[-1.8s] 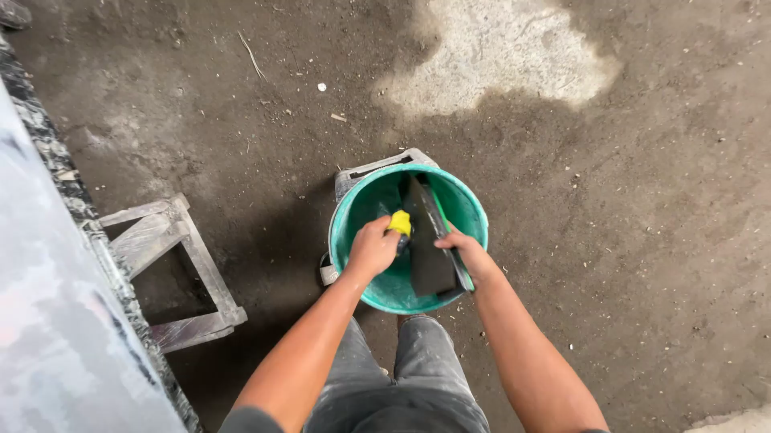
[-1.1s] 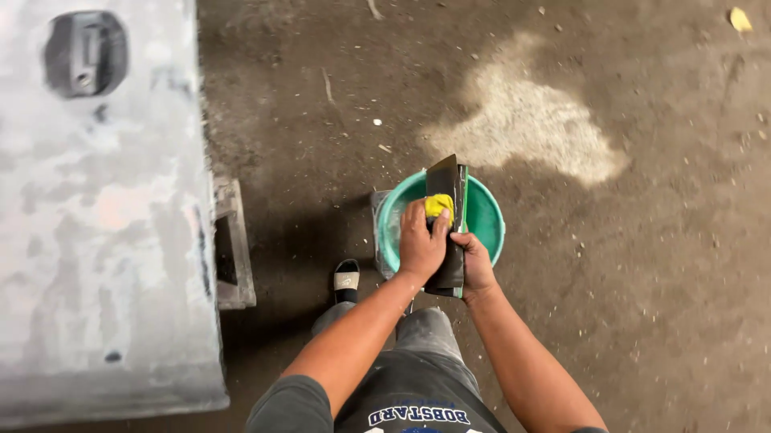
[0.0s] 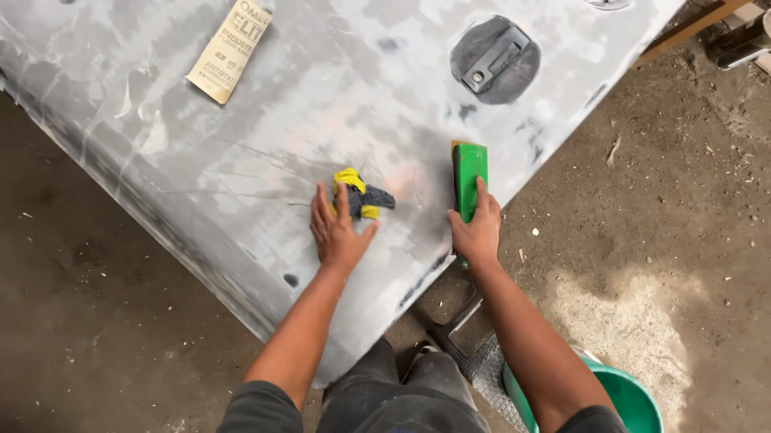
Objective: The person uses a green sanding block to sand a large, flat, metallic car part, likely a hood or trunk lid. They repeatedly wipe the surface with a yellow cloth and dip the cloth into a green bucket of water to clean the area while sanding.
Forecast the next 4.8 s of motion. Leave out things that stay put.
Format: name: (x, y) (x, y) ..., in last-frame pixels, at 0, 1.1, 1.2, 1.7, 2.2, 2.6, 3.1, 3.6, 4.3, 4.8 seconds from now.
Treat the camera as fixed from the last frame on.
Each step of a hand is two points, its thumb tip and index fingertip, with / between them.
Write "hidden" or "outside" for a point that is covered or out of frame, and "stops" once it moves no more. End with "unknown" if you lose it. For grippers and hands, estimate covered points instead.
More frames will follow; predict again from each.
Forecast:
green sanding block with sandpaper: (470, 195) (494, 140) (498, 132) (494, 135) (463, 162) (402, 203) (377, 187) (388, 122) (377, 144) (376, 78)
yellow and grey cloth: (359, 195) (429, 107) (451, 166) (453, 138) (344, 220) (341, 259) (328, 255) stops
left hand: (370, 221)/(333, 182) (437, 131)/(439, 114) (451, 176)/(451, 163) (465, 159)/(465, 146) (359, 234)/(347, 216) (365, 267)/(353, 247) (348, 263)/(330, 245) stops
right hand: (452, 213)/(482, 176) (482, 163)/(493, 124) (483, 154)/(495, 115) (482, 159)/(490, 120) (452, 184)/(453, 143) (406, 226)/(385, 197) (388, 194)/(357, 172) (389, 147)/(374, 112) (368, 166)/(353, 138) (362, 93)/(350, 54)

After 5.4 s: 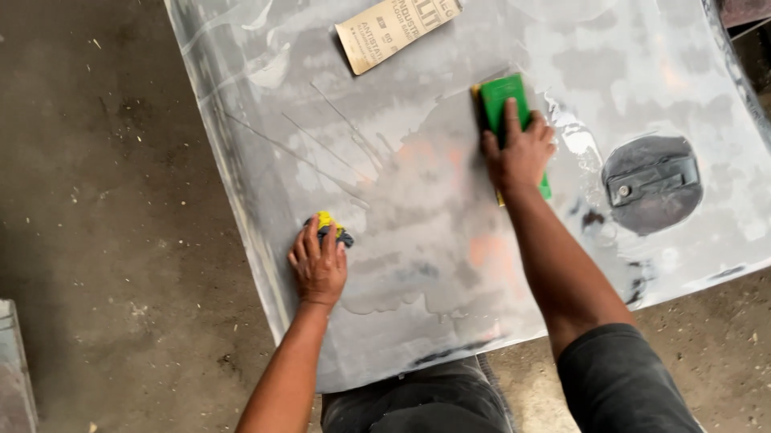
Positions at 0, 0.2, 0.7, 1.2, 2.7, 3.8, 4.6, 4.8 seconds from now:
green sanding block with sandpaper: (512, 138) (412, 203) (545, 240) (516, 265) (501, 231) (443, 121) (416, 95) (415, 98)
yellow and grey cloth: (328, 230) (326, 233) (298, 222) (303, 222) (342, 156) (370, 61) (384, 72) (384, 72)
tan printed sandpaper sheet: (396, 26) (396, 26) (396, 26) (396, 26) (396, 26) (396, 26) outside outside
left hand: (341, 246)/(332, 223) (333, 252)/(328, 228) (309, 241)/(300, 218) (317, 241)/(312, 221) (341, 171)/(347, 148) (356, 39)/(380, 26) outside outside
right hand: (488, 139)/(512, 101) (390, 210)/(395, 175) (522, 228)/(560, 208) (497, 258)/(523, 236) (482, 213)/(524, 203) (434, 102)/(476, 103) (409, 82)/(452, 89) (400, 85)/(443, 94)

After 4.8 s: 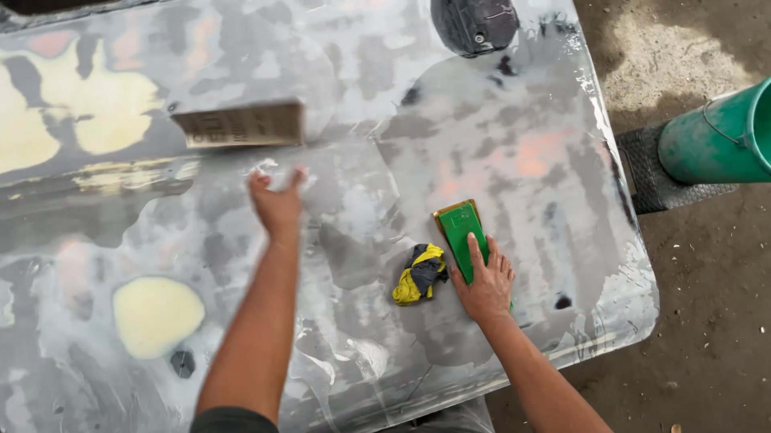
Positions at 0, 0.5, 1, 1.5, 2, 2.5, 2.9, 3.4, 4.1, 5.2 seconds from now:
green sanding block with sandpaper: (473, 257) (533, 225) (322, 233) (324, 204) (465, 195) (495, 252) (396, 310) (593, 284) (656, 300) (403, 359)
yellow and grey cloth: (419, 274) (353, 239) (272, 267) (273, 265) (272, 264) (269, 264) (293, 265) (510, 324) (560, 310) (300, 279)
tan printed sandpaper sheet: (239, 125) (222, 96) stops
left hand: (302, 170)/(265, 168) (373, 248)/(363, 223) (279, 275)/(264, 249) (275, 274)/(260, 247) (275, 272)/(260, 247) (275, 273)/(260, 246) (304, 274)/(289, 248) (514, 352)/(532, 330) (566, 332)/(587, 315) (313, 297)/(303, 270)
right hand: (454, 268)/(473, 233) (509, 232)/(535, 203) (312, 259)/(310, 216) (312, 216)/(311, 182) (444, 197)/(478, 176) (475, 254)/(504, 226) (378, 332)/(388, 294) (572, 286)/(608, 265) (629, 303)/(672, 286) (382, 369)/(401, 340)

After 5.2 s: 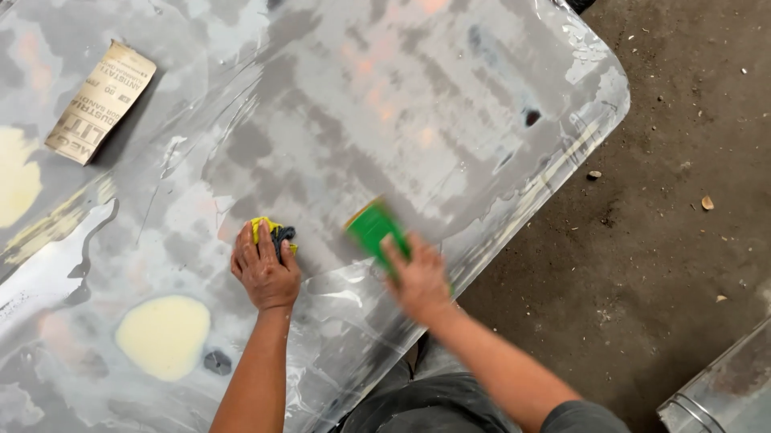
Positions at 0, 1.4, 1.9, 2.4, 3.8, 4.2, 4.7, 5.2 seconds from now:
green sanding block with sandpaper: (398, 255) (353, 266) (439, 165) (543, 147) (524, 179) (417, 272) (358, 249) (388, 102)
right hand: (387, 276)/(384, 237) (349, 296)/(330, 260) (423, 179)/(435, 140) (522, 153)/(549, 116) (499, 187)/(529, 159) (406, 291)/(407, 269) (354, 273)/(340, 235) (372, 121)/(381, 76)

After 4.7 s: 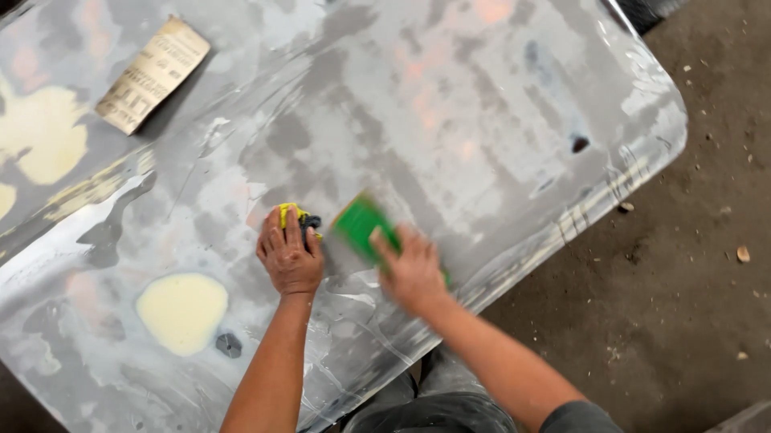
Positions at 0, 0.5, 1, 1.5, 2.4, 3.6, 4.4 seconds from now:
green sanding block with sandpaper: (390, 249) (443, 104) (495, 79) (288, 158) (433, 117) (263, 202) (313, 208)
yellow and grey cloth: (299, 223) (293, 224) (293, 230) (287, 230) (180, 193) (187, 257) (195, 263)
left hand: (309, 228)/(289, 206) (305, 234)/(286, 209) (303, 238)/(281, 214) (301, 238)/(281, 217) (194, 188)/(156, 182) (207, 259)/(181, 244) (214, 265)/(187, 249)
right hand: (382, 272)/(376, 233) (423, 121)/(441, 77) (470, 87)/(500, 52) (290, 185)/(263, 140) (409, 136)/(420, 90) (260, 224)/(232, 189) (306, 229)/(282, 194)

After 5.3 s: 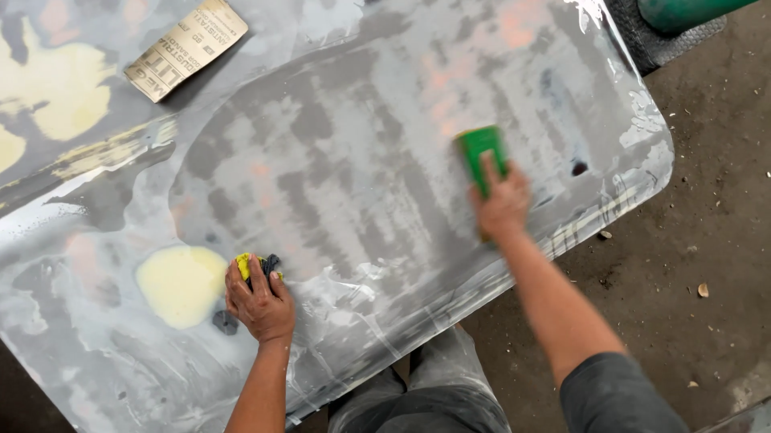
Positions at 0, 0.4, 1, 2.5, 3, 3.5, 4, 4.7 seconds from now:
green sanding block with sandpaper: (492, 184) (395, 230) (501, 146) (532, 106) (551, 85) (425, 182) (524, 100) (537, 117)
yellow and grey cloth: (257, 269) (312, 271) (319, 272) (341, 247) (375, 209) (375, 210) (371, 210) (309, 260)
left hand: (274, 274)/(252, 256) (329, 274)/(304, 258) (336, 274)/(311, 258) (357, 251)/(336, 235) (390, 214)/(369, 196) (391, 216)/(369, 199) (385, 216)/(364, 198) (326, 263)/(300, 248)
right hand: (472, 188)/(488, 152) (382, 252)/(376, 210) (481, 152)/(502, 113) (512, 108)/(537, 71) (529, 89)/(550, 48) (417, 203)/(402, 167) (506, 105)/(528, 65) (518, 119)/(540, 81)

